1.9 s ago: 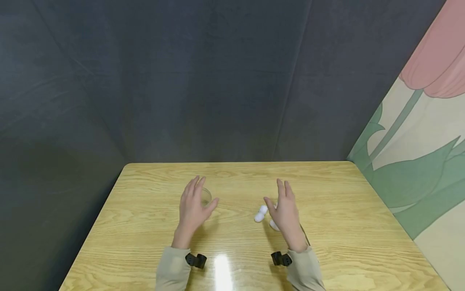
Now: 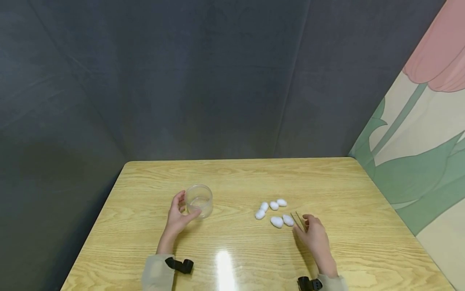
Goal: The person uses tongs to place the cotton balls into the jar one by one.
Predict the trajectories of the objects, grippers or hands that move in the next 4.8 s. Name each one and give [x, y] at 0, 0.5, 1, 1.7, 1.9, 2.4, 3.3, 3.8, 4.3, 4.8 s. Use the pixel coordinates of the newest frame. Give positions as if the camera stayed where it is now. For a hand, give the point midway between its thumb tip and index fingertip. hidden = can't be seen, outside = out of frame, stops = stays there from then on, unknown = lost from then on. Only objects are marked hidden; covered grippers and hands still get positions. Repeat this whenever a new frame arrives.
right hand: [304, 223] [308, 230] [313, 234] [318, 230] [319, 230] [317, 233] [313, 234] [312, 235] [313, 234] [315, 231]

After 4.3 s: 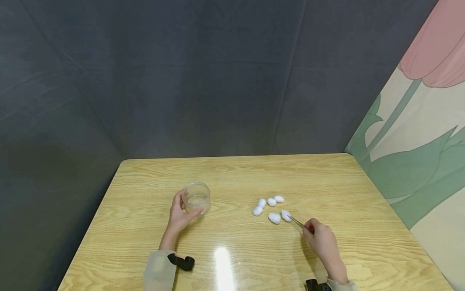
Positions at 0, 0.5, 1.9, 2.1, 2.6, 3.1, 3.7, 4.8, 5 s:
metal tweezers: [299, 224] [301, 221] [291, 202] [288, 198] [279, 192] [269, 188] [256, 186] [239, 184] [236, 185]
white cotton ball: [286, 216] [287, 213] [278, 193] [275, 190] [265, 184] [255, 180] [241, 178] [224, 177] [221, 178]
right hand: [310, 229] [312, 227] [303, 208] [300, 204] [290, 198] [281, 194] [267, 190] [250, 188] [247, 188]

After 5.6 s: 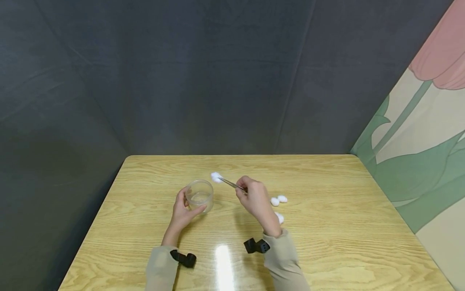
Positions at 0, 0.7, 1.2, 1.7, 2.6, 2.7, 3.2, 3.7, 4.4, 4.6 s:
metal tweezers: [231, 184] [223, 186] [219, 189] [216, 192] [216, 193] [216, 193] [220, 193] [228, 191] [242, 193] [245, 193]
white cotton ball: [217, 177] [208, 180] [204, 184] [202, 187] [202, 203] stops
right hand: [242, 188] [234, 189] [230, 193] [227, 196] [227, 198] [227, 198] [231, 197] [239, 196] [253, 198] [257, 199]

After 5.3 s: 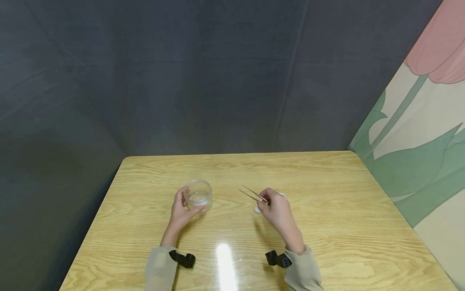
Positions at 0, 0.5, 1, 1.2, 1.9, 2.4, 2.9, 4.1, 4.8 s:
metal tweezers: [253, 194] [260, 195] [269, 197] [272, 198] [281, 203] [284, 211] [287, 217] [288, 221] [288, 215]
right hand: [265, 200] [272, 202] [280, 203] [283, 205] [293, 210] [297, 218] [298, 223] [299, 227] [300, 222]

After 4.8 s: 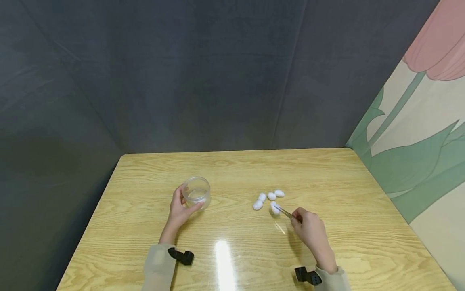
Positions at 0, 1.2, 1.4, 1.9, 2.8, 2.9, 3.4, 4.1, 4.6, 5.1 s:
metal tweezers: [286, 213] [281, 201] [279, 200] [273, 196] [261, 190] [260, 189] [253, 187] [239, 183] [228, 182] [222, 183]
white cotton ball: [275, 208] [269, 195] [266, 193] [261, 190] [249, 184] [248, 183] [241, 180] [228, 178] [216, 178] [209, 179]
right hand: [298, 219] [292, 208] [290, 206] [284, 202] [272, 195] [271, 195] [265, 191] [251, 188] [239, 187] [232, 188]

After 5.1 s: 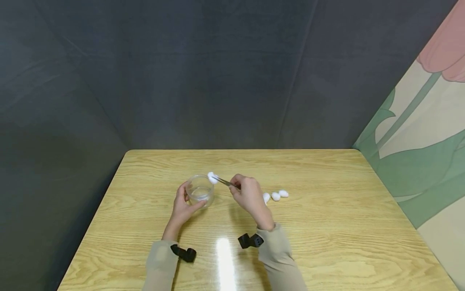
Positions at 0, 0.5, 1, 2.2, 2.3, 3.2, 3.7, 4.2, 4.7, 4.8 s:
metal tweezers: [225, 182] [219, 183] [216, 187] [220, 187] [222, 187] [235, 187] [241, 185] [248, 186] [254, 185] [255, 185]
white cotton ball: [213, 178] [206, 180] [203, 183] [202, 191] stops
right hand: [236, 187] [229, 188] [226, 191] [232, 192] [233, 192] [245, 193] [252, 191] [258, 192] [264, 191] [265, 191]

